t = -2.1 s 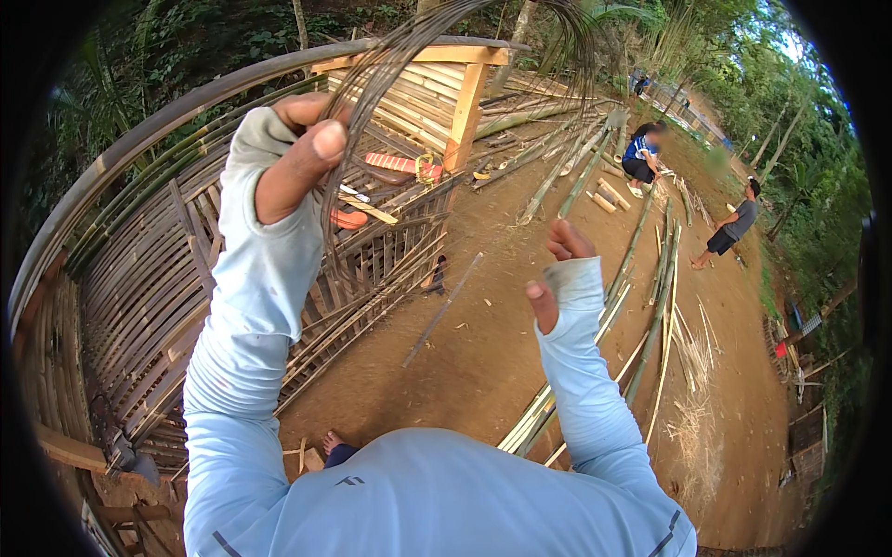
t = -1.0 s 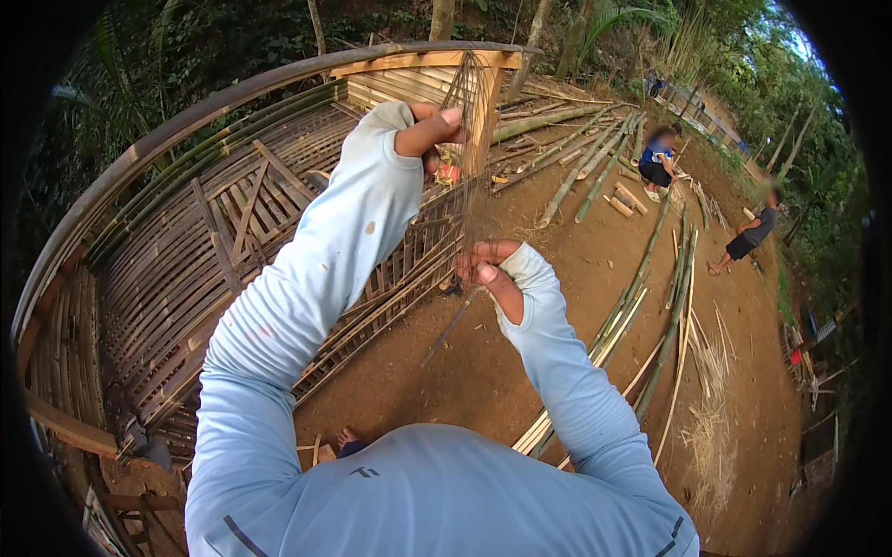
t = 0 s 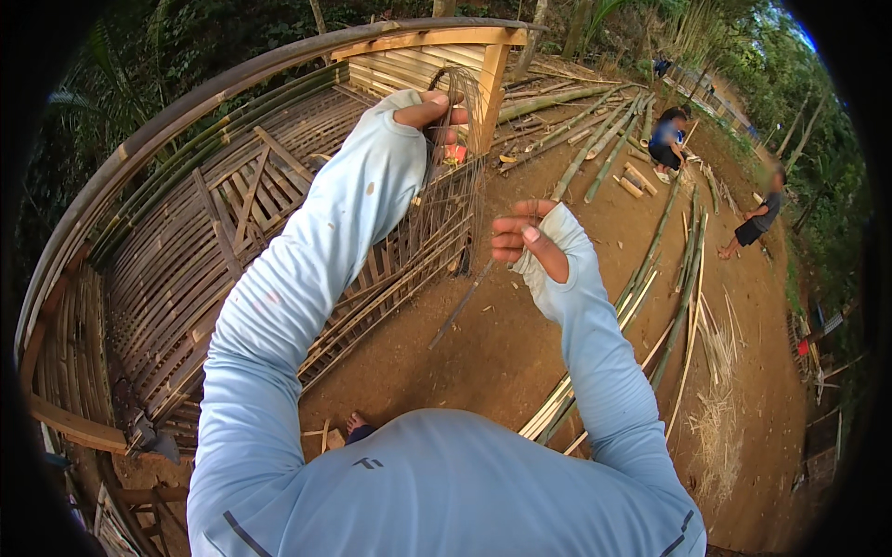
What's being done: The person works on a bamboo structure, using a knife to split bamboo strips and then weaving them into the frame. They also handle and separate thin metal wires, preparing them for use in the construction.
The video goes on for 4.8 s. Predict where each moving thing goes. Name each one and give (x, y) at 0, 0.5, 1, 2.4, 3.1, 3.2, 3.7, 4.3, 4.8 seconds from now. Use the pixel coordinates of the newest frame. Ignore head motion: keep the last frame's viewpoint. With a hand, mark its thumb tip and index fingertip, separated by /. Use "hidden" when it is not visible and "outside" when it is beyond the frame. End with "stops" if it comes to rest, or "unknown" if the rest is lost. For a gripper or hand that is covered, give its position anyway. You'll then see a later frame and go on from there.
coil of thin metal wire: (457, 164) (469, 168) (477, 169) (479, 177) (440, 164) (455, 162) (464, 141) (489, 169) (484, 211)
left hand: (440, 95)/(450, 100) (452, 100)/(457, 101) (458, 101)/(465, 102) (473, 92)/(477, 104) (433, 82)/(444, 101) (413, 80)/(436, 98) (273, 119)/(344, 119) (236, 228)/(317, 196) (291, 296)/(301, 252)
right hand: (527, 225)/(520, 207) (542, 216)/(535, 198) (551, 210)/(545, 194) (564, 207)/(557, 193) (543, 218)/(548, 205) (539, 214)/(549, 199) (562, 192)/(588, 164) (608, 173)/(609, 169) (624, 187)/(617, 185)

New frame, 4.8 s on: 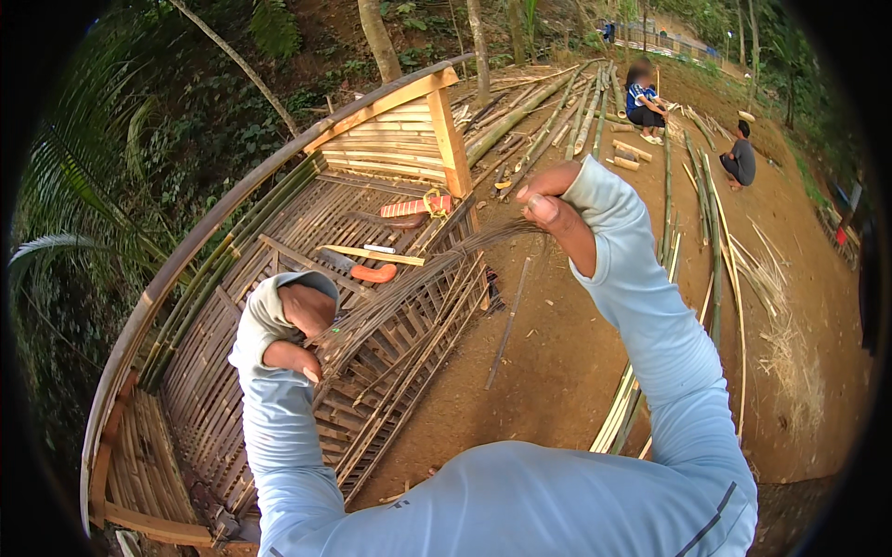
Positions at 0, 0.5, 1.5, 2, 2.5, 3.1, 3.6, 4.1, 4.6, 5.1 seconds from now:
coil of thin metal wire: (425, 276) (447, 302) (489, 340) (488, 349) (482, 356) (485, 362) (485, 367) (510, 351) (487, 353) (479, 365)
left hand: (310, 382)/(310, 346) (349, 387)/(338, 347) (467, 365)/(464, 339) (455, 363)/(450, 353) (433, 367)/(438, 360) (434, 364)/(436, 361) (438, 364)/(442, 364) (426, 346)/(423, 347) (426, 364)/(426, 361) (419, 383)/(429, 374)
right hand: (534, 203)/(533, 202) (548, 216)/(546, 220) (519, 276)/(523, 271) (537, 316)/(530, 321) (524, 351)/(528, 338) (533, 361)/(537, 343) (527, 360)/(530, 353) (567, 298)/(567, 289) (568, 345)/(552, 339) (544, 363)/(534, 344)

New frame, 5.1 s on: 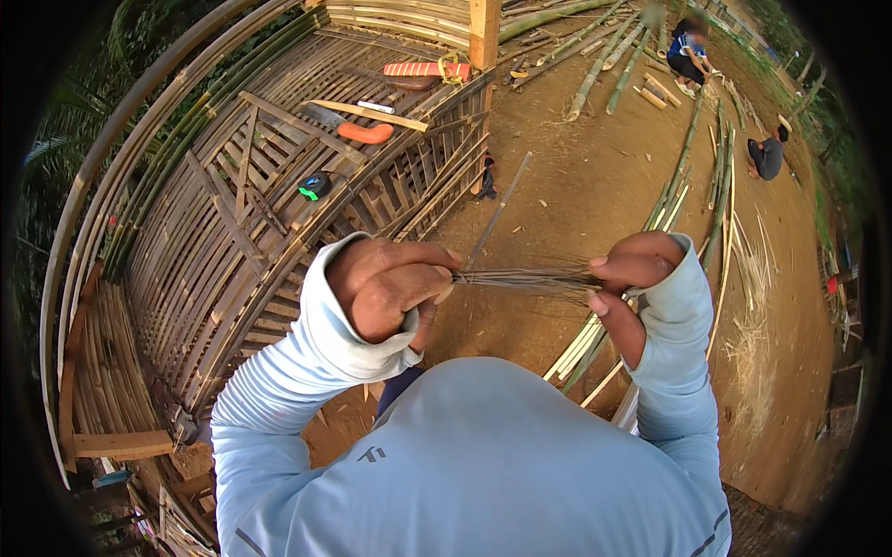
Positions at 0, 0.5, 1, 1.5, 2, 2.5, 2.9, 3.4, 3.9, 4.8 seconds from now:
coil of thin metal wire: (516, 280) (516, 278) (525, 274) (519, 269) (512, 280) (517, 296) (517, 306) stops
left hand: (421, 288)/(443, 282) (424, 290)/(428, 292) (435, 278)/(436, 286) (440, 268)/(443, 273) (440, 282)/(442, 276) (436, 285)/(435, 296) (440, 293)/(443, 299) (434, 301)/(445, 298) (443, 301)/(435, 312) (457, 284)/(463, 282)
right hand: (595, 295)/(599, 270) (580, 316)/(592, 291) (601, 299)/(598, 281) (602, 288)/(587, 280) (600, 294)/(582, 285) (587, 303)/(588, 284) (589, 305)/(591, 292) (595, 288)/(592, 285) (586, 294)/(588, 279) (565, 310)/(565, 297)

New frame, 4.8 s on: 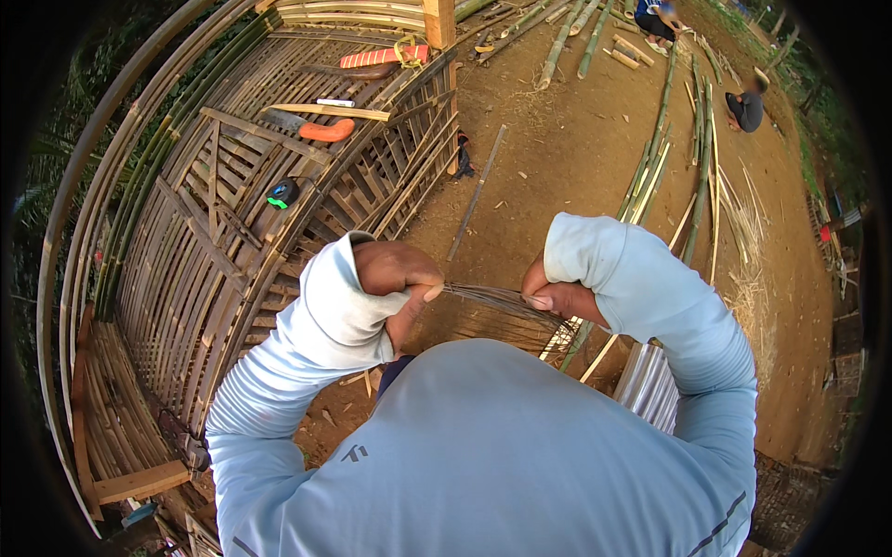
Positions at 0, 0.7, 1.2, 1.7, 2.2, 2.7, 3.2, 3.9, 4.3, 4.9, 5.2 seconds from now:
coil of thin metal wire: (488, 306) (469, 286) (418, 214) (430, 221) (446, 211) (393, 244) (298, 381) (271, 482) (247, 446) (293, 460) (222, 493)
left hand: (425, 290)/(429, 289) (396, 263)/(392, 251) (272, 199)/(287, 201) (306, 191)/(317, 194) (306, 182)/(324, 184) (307, 232)/(319, 236) (258, 372)/(261, 357) (268, 494)/(249, 484) (228, 475)/(211, 472) (248, 479)/(248, 462) (224, 506)/(218, 479)
right hand: (546, 304)/(544, 289) (610, 251)/(605, 246) (670, 203)/(669, 205) (651, 160)/(662, 143) (580, 176)/(575, 160) (593, 177)/(586, 168) (438, 234)/(435, 228) (310, 323)/(319, 323) (320, 330)/(337, 326) (341, 354)/(348, 355) (328, 342)/(333, 343)

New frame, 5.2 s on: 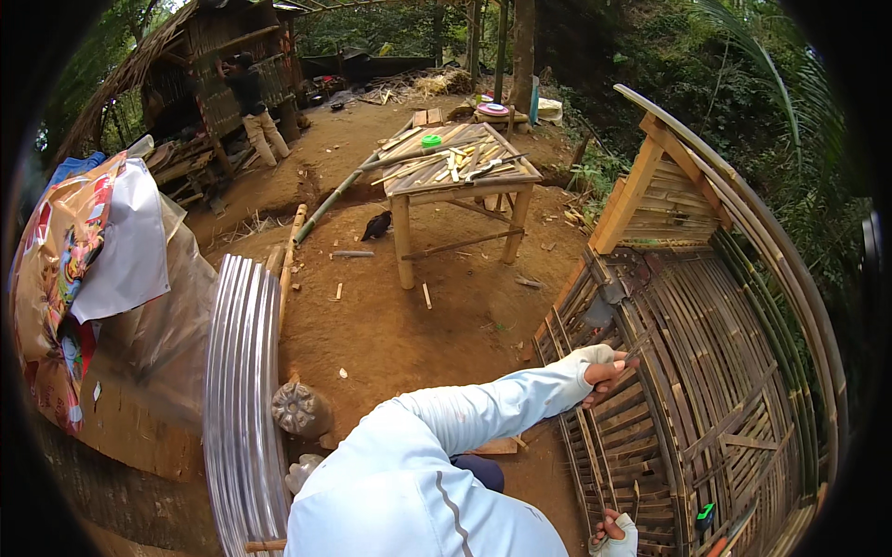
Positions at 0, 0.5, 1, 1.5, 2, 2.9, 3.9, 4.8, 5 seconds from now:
coil of thin metal wire: (627, 365) (663, 300) (702, 294) (729, 361) (706, 351) (663, 340) (594, 321) (631, 330) (627, 324)
left hand: (625, 366)/(631, 365) (613, 294)/(636, 301) (642, 297)/(667, 299) (668, 381)/(680, 383) (652, 366)/(661, 370) (616, 344)/(615, 358) (563, 316)/(558, 324) (629, 325)/(631, 334) (630, 319)/(633, 324)
right hand: (614, 516)/(608, 514) (619, 503)/(615, 495) (653, 424)/(650, 412) (707, 390)/(702, 381) (690, 392)/(688, 390) (747, 371)/(746, 365) (721, 372)/(722, 350) (648, 338)/(647, 333) (643, 334)/(640, 328)

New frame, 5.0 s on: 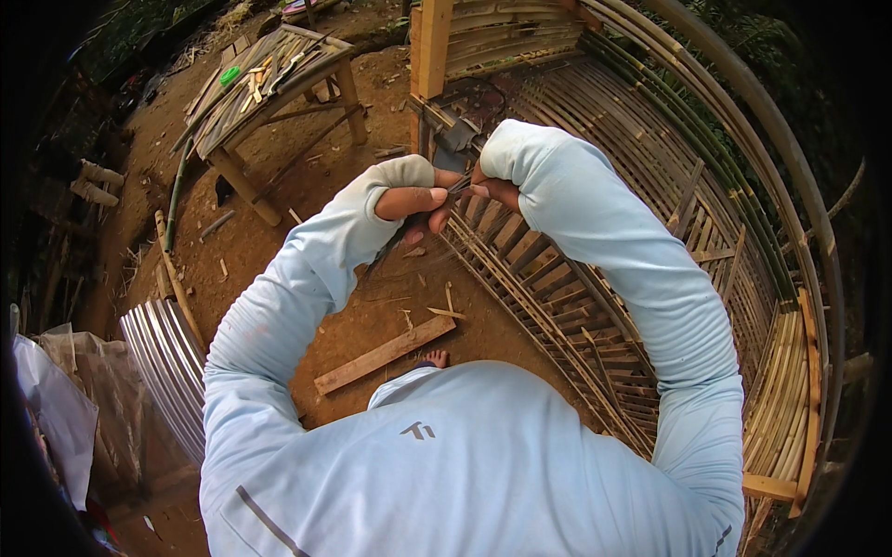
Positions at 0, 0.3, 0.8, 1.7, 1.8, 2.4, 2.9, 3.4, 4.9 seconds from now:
coil of thin metal wire: (453, 192) (462, 193) (475, 183) (469, 160) (453, 142) (333, 118) (380, 140) (378, 165) (351, 124)
left hand: (445, 190)/(465, 186) (455, 190)/(479, 186) (456, 177)/(481, 175) (442, 130)/(467, 125) (431, 105)/(456, 97) (270, 64)/(287, 57) (302, 89)/(323, 72) (305, 105)/(329, 85) (273, 74)/(279, 85)
right hand: (487, 194)/(480, 188) (514, 169)/(508, 166) (539, 160)/(548, 151) (462, 289)/(465, 265) (419, 343)/(412, 310) (464, 333)/(448, 316) (469, 334)/(453, 298) (435, 262)/(419, 262) (525, 362)/(522, 333)

